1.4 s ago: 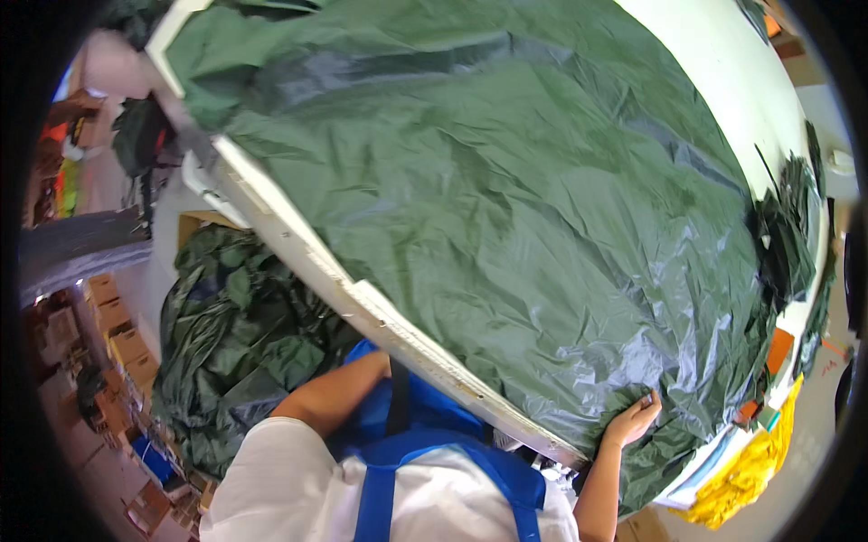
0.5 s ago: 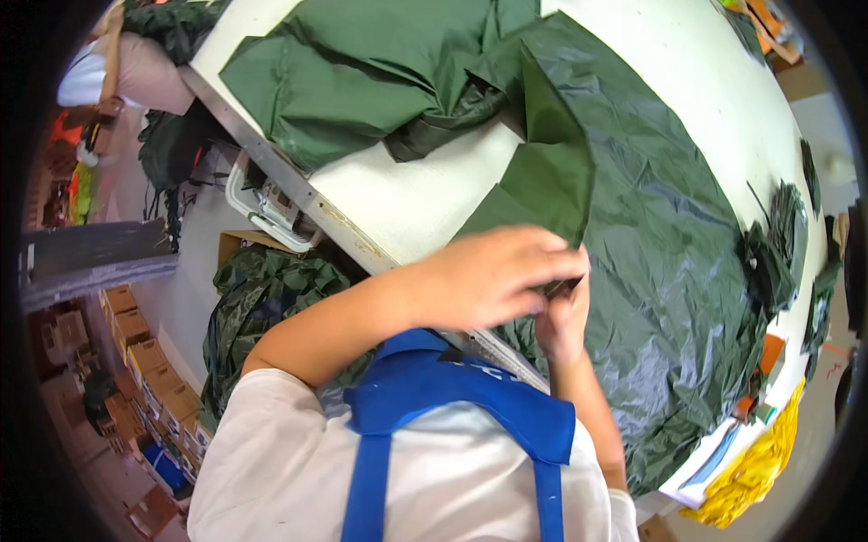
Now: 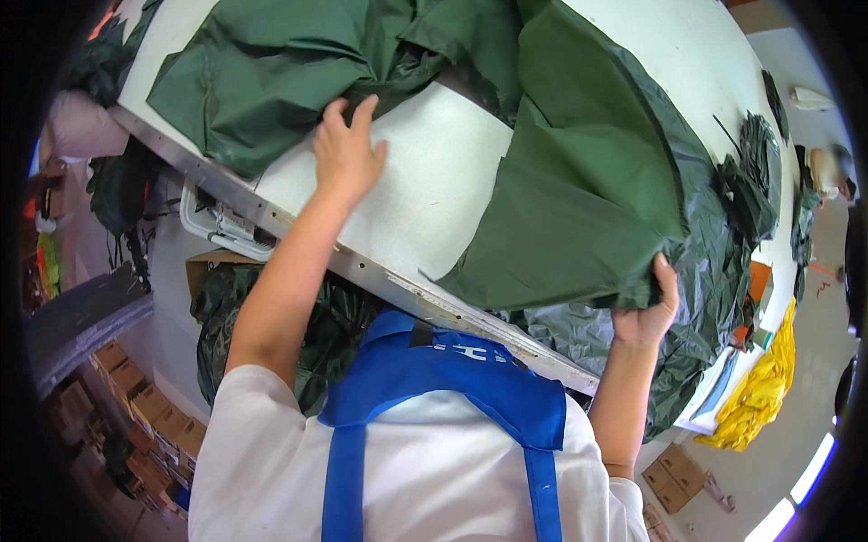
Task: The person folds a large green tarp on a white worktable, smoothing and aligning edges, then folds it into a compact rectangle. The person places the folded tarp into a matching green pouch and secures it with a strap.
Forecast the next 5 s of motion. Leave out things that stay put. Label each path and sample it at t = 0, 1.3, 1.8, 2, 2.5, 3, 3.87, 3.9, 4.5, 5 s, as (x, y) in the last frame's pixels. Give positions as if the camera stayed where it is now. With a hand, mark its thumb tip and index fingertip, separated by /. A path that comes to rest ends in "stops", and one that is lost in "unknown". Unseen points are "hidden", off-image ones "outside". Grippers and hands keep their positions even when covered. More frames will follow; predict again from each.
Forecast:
large dark green tarp garment: (610, 203) (567, 182) (611, 255) (568, 233) (658, 322) (647, 336) (650, 358) (650, 358) (656, 363) (661, 373)
small metal thread snips: hidden hidden hidden hidden (706, 426) (695, 419) (670, 406) (671, 406) (677, 399) (658, 403)
left hand: (379, 141)/(369, 96) (305, 13)/(344, 17) (264, 83)/(285, 31) (541, 298)/(580, 273) (641, 441)/(657, 414) (641, 388)/(642, 389) (642, 406)/(622, 378) (640, 408)/(619, 378) (639, 404)/(643, 396) (649, 407)/(645, 405)
right hand: (662, 258)/(650, 236) (526, 356)/(515, 280) (650, 421)/(650, 429) (646, 423)/(642, 424) (705, 419)/(702, 416) (671, 429)/(672, 428) (662, 403)/(657, 403) (662, 404)/(657, 403) (665, 401)/(663, 401) (657, 409)/(662, 397)

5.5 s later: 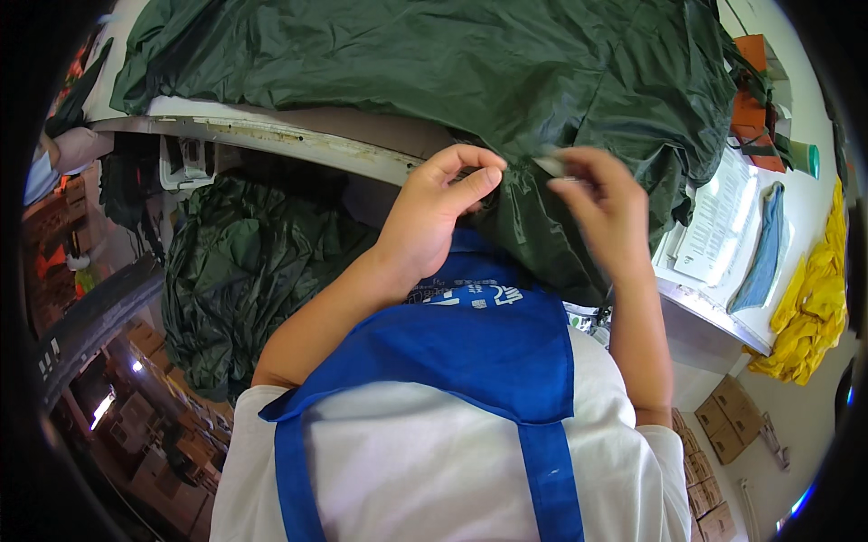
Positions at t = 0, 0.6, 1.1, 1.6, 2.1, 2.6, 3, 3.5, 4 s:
large dark green tarp garment: (454, 68) (474, 60) (469, 58) (499, 40) outside (451, 32) (434, 56) (305, 27) (233, 35)
small metal thread snips: (559, 168) hidden hidden hidden hidden hidden hidden (344, 50) (329, 78)
left hand: (496, 175)/(502, 162) (468, 179)/(474, 144) (589, 208)/(620, 179) (669, 152)/(692, 142) (488, 206)/(515, 193) (449, 148)/(459, 145) (352, 144)/(339, 147) (270, 96)/(249, 62) (229, 52)/(243, 40)
right hand: (559, 185)/(568, 160) (643, 299)/(647, 288) (526, 405)/(523, 400) (428, 395)/(431, 397) (723, 89)/outside (668, 164)/(669, 149) (672, 147)/(680, 145) (326, 54)/(329, 61) (348, 8)/(331, 15)

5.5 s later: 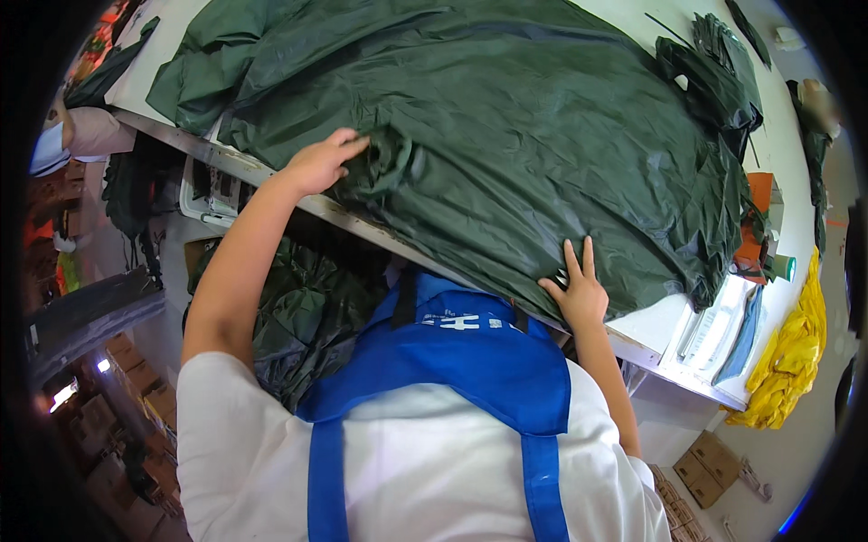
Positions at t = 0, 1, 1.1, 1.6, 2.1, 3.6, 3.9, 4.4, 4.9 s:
large dark green tarp garment: (488, 149) (479, 153) (480, 153) (485, 158) (467, 149) (451, 116) (453, 104) (458, 98) (425, 148)
small metal thread snips: (562, 280) (563, 288) (562, 289) (574, 318) (584, 345) (601, 360) (598, 361) (599, 364) hidden
left hand: (339, 166)/(366, 140) (349, 108)/(351, 110) (393, 109)/(387, 99) (364, 142)/(349, 126) (283, 159)/(261, 146) (331, 14)/(320, 6) outside outside (237, 174)/(227, 172)
right hand: (543, 283)/(570, 243) (547, 289)/(569, 252) (548, 290)/(569, 253) (567, 293)/(598, 262) (577, 345)/(584, 322) (601, 365)/(604, 351) (600, 368)/(602, 353) (600, 371)/(603, 355) (603, 356)/(608, 334)

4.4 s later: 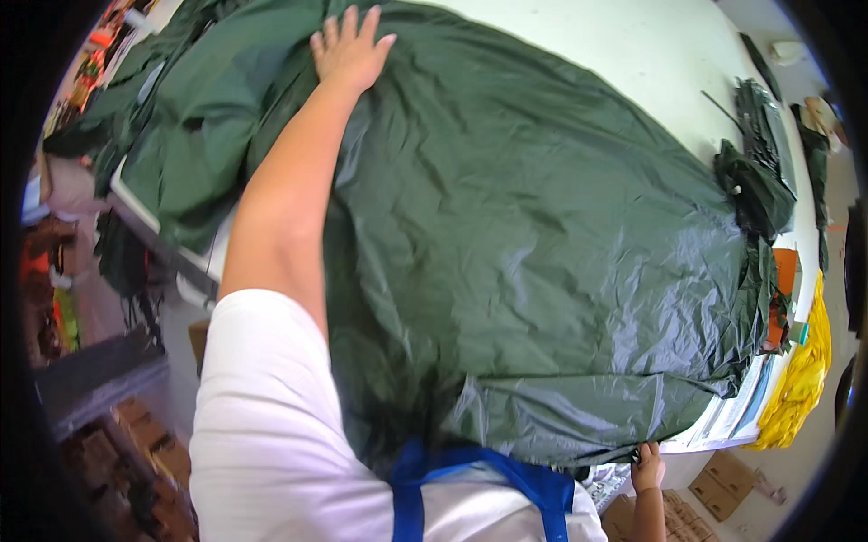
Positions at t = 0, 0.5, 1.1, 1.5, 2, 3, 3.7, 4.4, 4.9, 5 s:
large dark green tarp garment: (529, 237) (489, 302) (553, 365) (571, 259) (601, 293) (611, 320) (601, 333) (621, 323) (697, 341) (682, 337)
small metal thread snips: (636, 458) hidden hidden hidden hidden (666, 363) (636, 369) (785, 294) (721, 341) (708, 364)
left hand: (389, 36)/(374, 7) (246, 315)/(230, 303) (131, 246)/(128, 236) (592, 310)/(613, 270) (550, 342)/(578, 305) (625, 356)/(622, 352) (625, 351)/(621, 350) (698, 284)/(725, 247) (795, 152)/(806, 164) (642, 219)/(662, 221)
right hand: (637, 463)/(640, 451) (640, 451)/(645, 434) (734, 386)/(742, 367) (708, 292)/(717, 285) (697, 407)/(701, 405) (661, 371)/(665, 357) (636, 378)/(640, 363) (773, 280)/(775, 288) (722, 339)/(726, 326) (710, 364)/(714, 349)

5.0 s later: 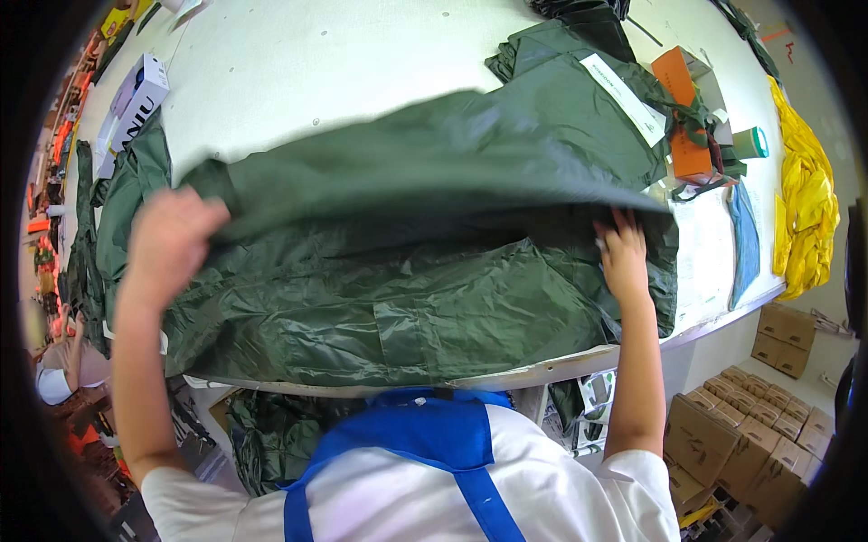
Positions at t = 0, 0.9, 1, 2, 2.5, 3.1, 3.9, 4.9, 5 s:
large dark green tarp garment: (414, 251) (409, 255) (410, 268) (417, 249) (415, 253) (414, 262) (350, 263) (250, 313) (242, 302)
small metal thread snips: (601, 244) hidden hidden (556, 141) (530, 149) hidden hidden (391, 303) (379, 319)
left hand: (193, 232)/(217, 212) (486, 159)/(482, 143) (496, 175)/(492, 162) (511, 146)/(507, 141) (496, 145)/(493, 143) (517, 171)/(499, 153) (248, 219)/(243, 218) (305, 347)/(292, 313) (301, 345)/(297, 310)
right hand: (605, 243)/(599, 222) (645, 218)/(641, 209) (550, 144)/(558, 146) (531, 160)/(528, 153) (536, 160)/(544, 144) (612, 178)/(624, 171) (449, 193)/(438, 176) (364, 295)/(349, 302) (355, 306)/(333, 316)

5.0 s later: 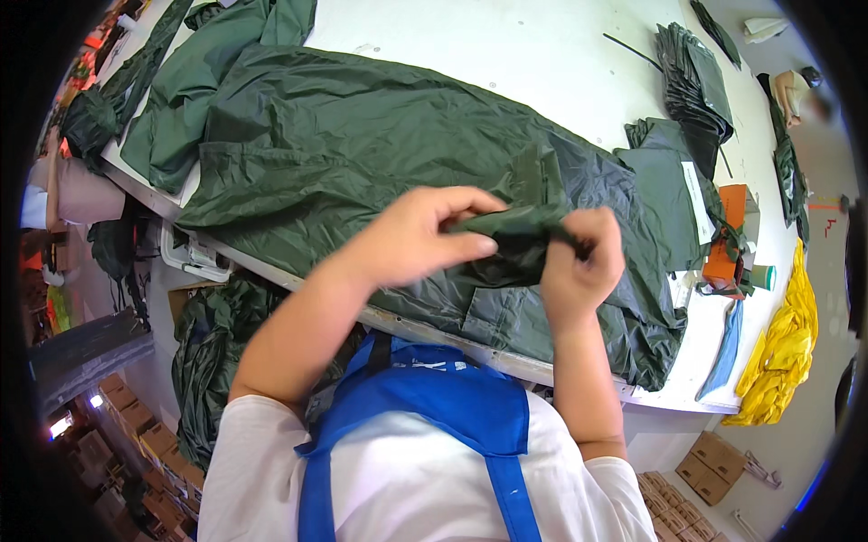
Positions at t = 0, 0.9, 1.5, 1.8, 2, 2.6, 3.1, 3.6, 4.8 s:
large dark green tarp garment: (434, 176) (437, 203) (428, 194) (434, 200) (412, 219) (415, 205) (399, 219) (388, 212) (446, 205)
small metal thread snips: (586, 248) (631, 189) (641, 175) (637, 173) (624, 194) (569, 271) (504, 347) hidden (656, 164)
left hand: (473, 244)/(494, 212) (354, 105)/(358, 99) (377, 112)/(375, 112) (403, 105)/(403, 71) (390, 142)/(388, 103) (242, 215)/(230, 210) (212, 197)/(213, 200) (271, 189)/(268, 164) (427, 109)/(432, 89)
right hand: (555, 233)/(553, 229) (623, 185)/(624, 179) (637, 178)/(641, 181) (635, 174)/(640, 174) (637, 187)/(642, 182) (609, 312)/(608, 293) (498, 348)/(499, 318) (511, 312)/(513, 284) (630, 205)/(634, 178)

